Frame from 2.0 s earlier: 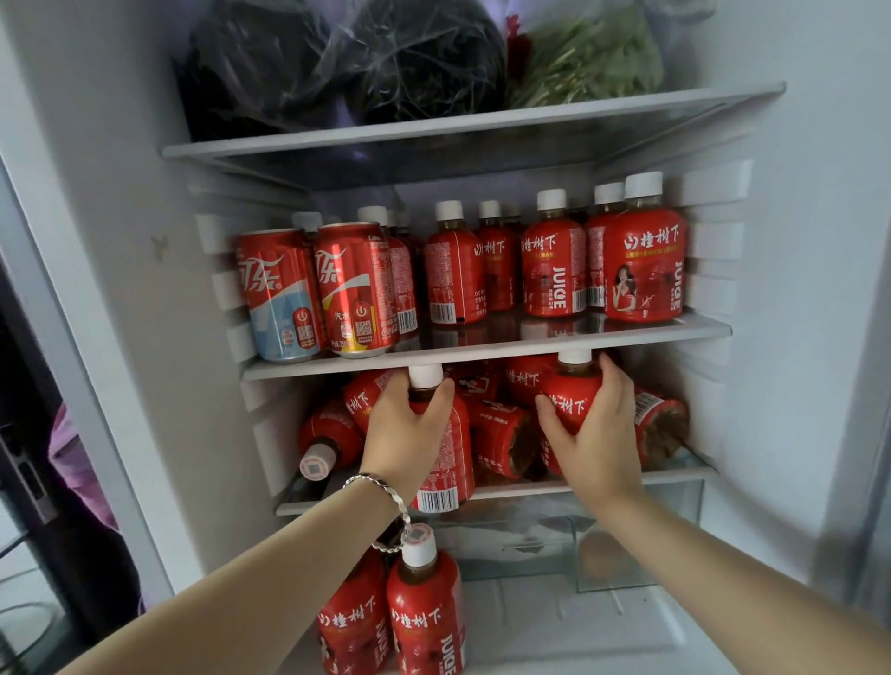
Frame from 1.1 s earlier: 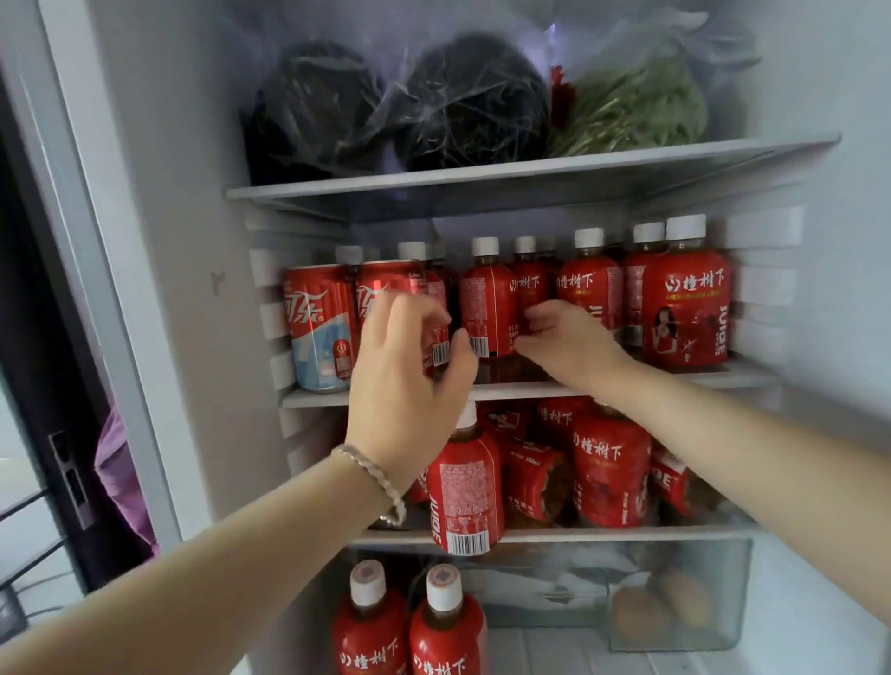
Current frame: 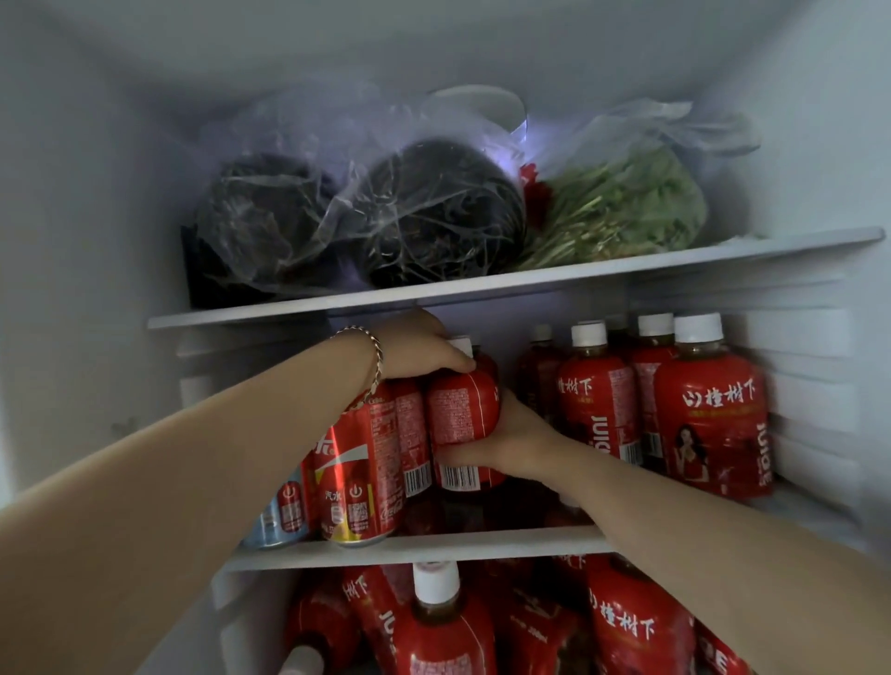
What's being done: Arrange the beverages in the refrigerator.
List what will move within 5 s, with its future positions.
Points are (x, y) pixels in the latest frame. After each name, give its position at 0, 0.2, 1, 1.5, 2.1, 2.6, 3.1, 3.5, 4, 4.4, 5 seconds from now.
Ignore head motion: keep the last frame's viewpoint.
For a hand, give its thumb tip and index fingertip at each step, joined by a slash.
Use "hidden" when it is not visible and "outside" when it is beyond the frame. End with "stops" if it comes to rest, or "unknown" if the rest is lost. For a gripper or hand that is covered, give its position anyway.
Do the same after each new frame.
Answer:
red juice bottle with white cap: (465, 418) (466, 418) (464, 423) (465, 423) (463, 424) (463, 424) (464, 424) (462, 423) (459, 425) (459, 425) (459, 452)
red juice bottle with white cap: (596, 397) (596, 397) (575, 391) (593, 378) (593, 378) (593, 378) (598, 407) (588, 401) (532, 429) (536, 418) (548, 421)
red juice bottle with white cap: (539, 370) (539, 370) (539, 370) (528, 395) (528, 395) (527, 394) (526, 400) (526, 400) (526, 400) (526, 400) hidden
left hand: (474, 362)/(451, 346) (478, 364)/(456, 351) (477, 360)/(456, 348) (476, 360)/(459, 341) (476, 358)/(459, 344) (477, 355)/(457, 341) (477, 355)/(456, 339) (476, 355)/(454, 341) (476, 355)/(455, 345) (474, 352)/(454, 347) (514, 342)/(494, 331)
right hand: (433, 464)/(446, 396) (436, 464)/(444, 398) (541, 396)/(604, 334) (494, 384)/(541, 352) (501, 421)/(506, 393) (494, 421)/(542, 379) (577, 362)/(581, 310) (574, 343)/(591, 318) (515, 341)/(530, 315) (520, 455)/(547, 359) (664, 392)/(712, 302)

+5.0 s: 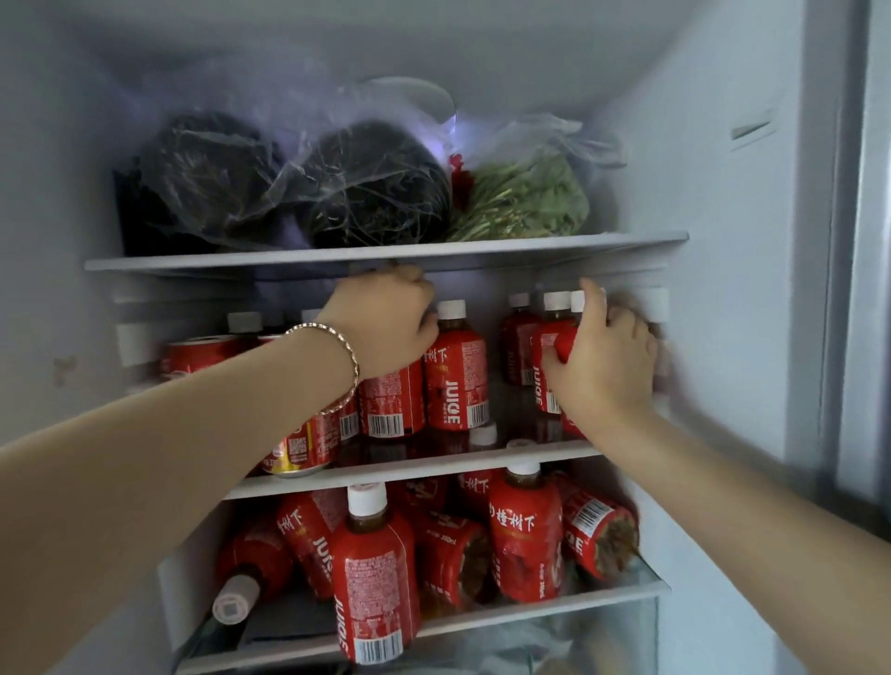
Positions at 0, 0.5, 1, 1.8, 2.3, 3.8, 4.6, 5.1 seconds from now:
red juice bottle with white cap: (391, 390) (391, 358) stops
red juice bottle with white cap: (553, 355) (553, 355) (520, 359) (506, 355) (504, 353) (490, 328) stops
red juice bottle with white cap: (582, 362) (471, 385) (441, 384) (443, 384) (443, 384) (522, 366) stops
left hand: (439, 304)/(422, 295) (506, 376)/(456, 320) (473, 380)/(417, 326) (474, 378)/(422, 322) (473, 376)/(420, 322) (455, 400)/(480, 357) (380, 467)/(407, 454) (315, 555)/(334, 541)
right hand: (552, 349)/(588, 280) (567, 313)/(592, 280) (482, 348)/(497, 332) (483, 381)/(478, 358) (475, 386)/(486, 361) (537, 299)/(500, 339) (458, 440)/(461, 425) (320, 600)/(372, 505)

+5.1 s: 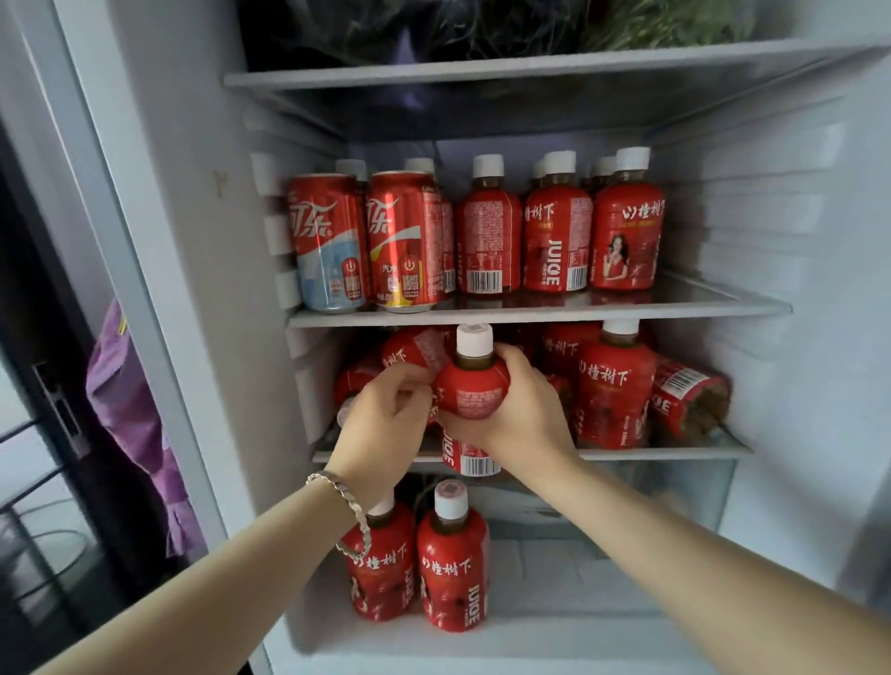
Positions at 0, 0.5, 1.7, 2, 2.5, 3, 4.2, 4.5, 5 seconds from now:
red juice bottle with white cap: (473, 404) (545, 521) (535, 568) stops
red juice bottle with white cap: (415, 355) (415, 355) (437, 387) (452, 403) (463, 404) (444, 395) (452, 366) (449, 370) (452, 378)
red juice bottle with white cap: (534, 399) (534, 399) (514, 400) (521, 404) (543, 392) (523, 377) (543, 378) stops
left hand: (423, 382)/(440, 372) (484, 437)/(486, 398) (452, 342)/(412, 345) (469, 354)/(444, 373) (486, 354)/(457, 375) (476, 350)/(432, 337) (357, 429)/(372, 394) stops
right hand: (430, 414)/(470, 349) (515, 561)/(506, 454) (470, 404)/(507, 374) (481, 376)/(513, 366) (505, 378)/(556, 335) (490, 378)/(542, 331) (433, 369)/(444, 319) (420, 365)/(447, 309) (422, 382)/(415, 330)

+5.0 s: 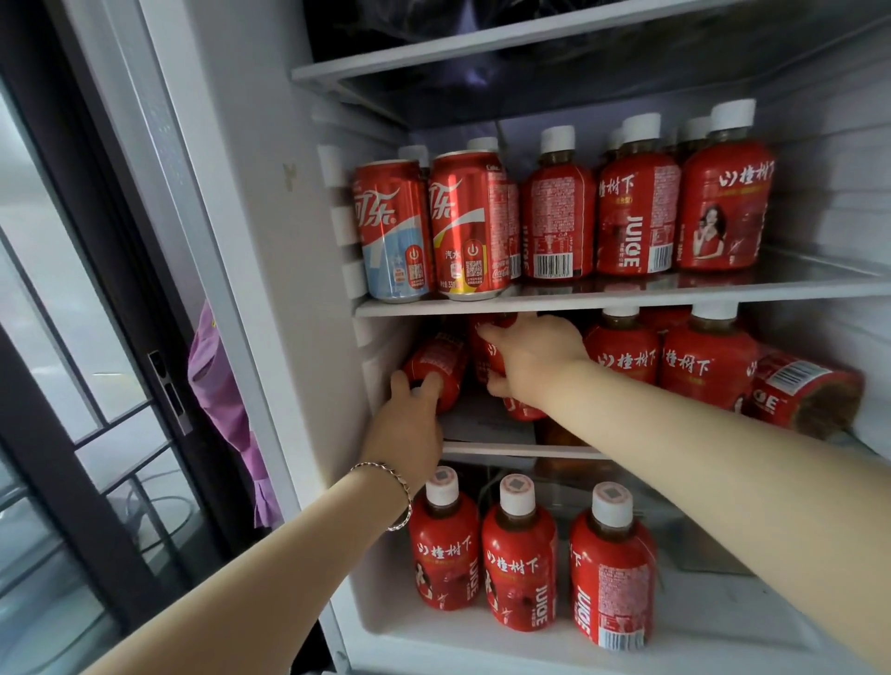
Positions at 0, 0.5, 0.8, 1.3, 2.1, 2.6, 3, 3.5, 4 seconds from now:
red juice bottle with white cap: (518, 369) (531, 364) (545, 360) stops
red juice bottle with white cap: (433, 372) (434, 370) (428, 373) (435, 372) (422, 364) (425, 362) (430, 363) (427, 356) (425, 353)
left hand: (423, 418)/(431, 388) (425, 407)/(428, 385) (431, 381)/(430, 355) (407, 307)/(413, 329) (381, 310)/(407, 311) (416, 345)/(400, 301) (415, 359)/(410, 327) (433, 381)/(431, 343) (432, 373)/(420, 320)
right hand: (486, 373)/(479, 318) (494, 388)/(502, 316) (503, 421)/(488, 351) (398, 386)/(436, 331) (407, 397)/(430, 318) (407, 348)/(431, 324) (406, 356)/(451, 316) (447, 369)/(507, 346) (449, 369)/(488, 337)

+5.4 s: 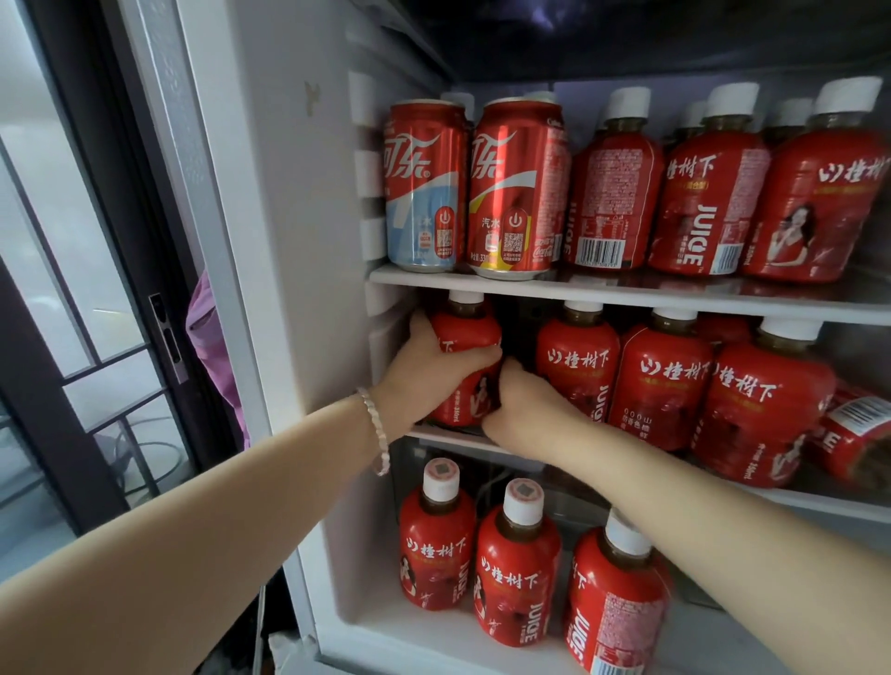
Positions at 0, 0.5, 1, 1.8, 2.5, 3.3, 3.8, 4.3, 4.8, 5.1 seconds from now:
red juice bottle with white cap: (464, 362) (500, 358) (520, 343) (523, 339) (522, 337) (523, 345) (523, 345) (484, 336) (478, 337) (478, 340)
red juice bottle with white cap: hidden (451, 331) (461, 330) (455, 320) (460, 362) (447, 345) (460, 323) (438, 312) hidden hidden
left hand: (502, 349)/(454, 307) (471, 311)/(507, 327) (481, 346)/(488, 330) (462, 336)/(467, 314) (484, 321)/(459, 291) (447, 350)/(411, 322) (460, 340)/(461, 343) (447, 359)/(458, 343) (430, 345)/(423, 321) (430, 345)/(422, 323)
right hand: (484, 409)/(490, 364) (545, 413)/(527, 388) (540, 419)/(522, 396) (537, 433)/(518, 415) (527, 427)/(506, 398) (464, 385)/(476, 391) (504, 408)/(519, 365) (458, 374)/(524, 321) (444, 328)/(536, 303) (455, 314)/(518, 302)

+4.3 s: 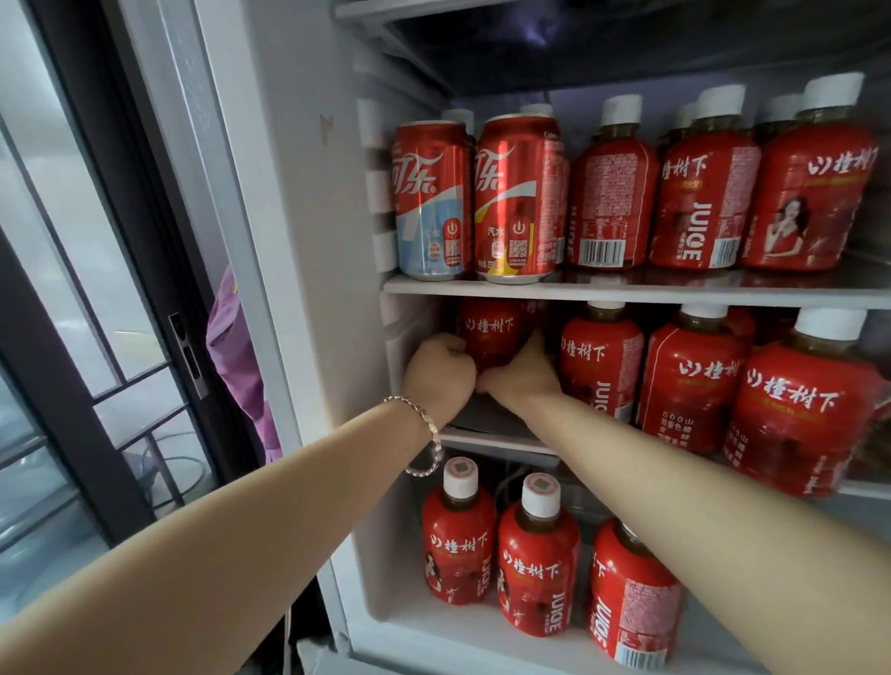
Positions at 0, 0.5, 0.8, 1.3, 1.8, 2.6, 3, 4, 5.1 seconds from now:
red juice bottle with white cap: (600, 363) (600, 363) (600, 363) (600, 363) (600, 363) (569, 366) (475, 360) stops
red juice bottle with white cap: (494, 338) (488, 340) (488, 343) (471, 341) (460, 335) (462, 334) (462, 334) hidden hidden
red juice bottle with white cap: hidden hidden hidden hidden hidden hidden (604, 328) (537, 329) (542, 343)
left hand: (460, 362)/(469, 346) (443, 349)/(435, 327) (443, 349)/(434, 329) (469, 391)/(457, 342) (447, 405)/(450, 378) (539, 398)/(507, 336) (502, 369)/(439, 304) (500, 378)/(438, 316) (498, 383)/(438, 321)
right hand: (471, 376)/(532, 322) (455, 333)/(543, 303) (464, 318)/(525, 304) (474, 302)/(494, 307) (430, 344)/(473, 319) (554, 363)/(585, 300) (567, 380)/(547, 341) (503, 327)/(555, 316) (508, 341)/(532, 320)

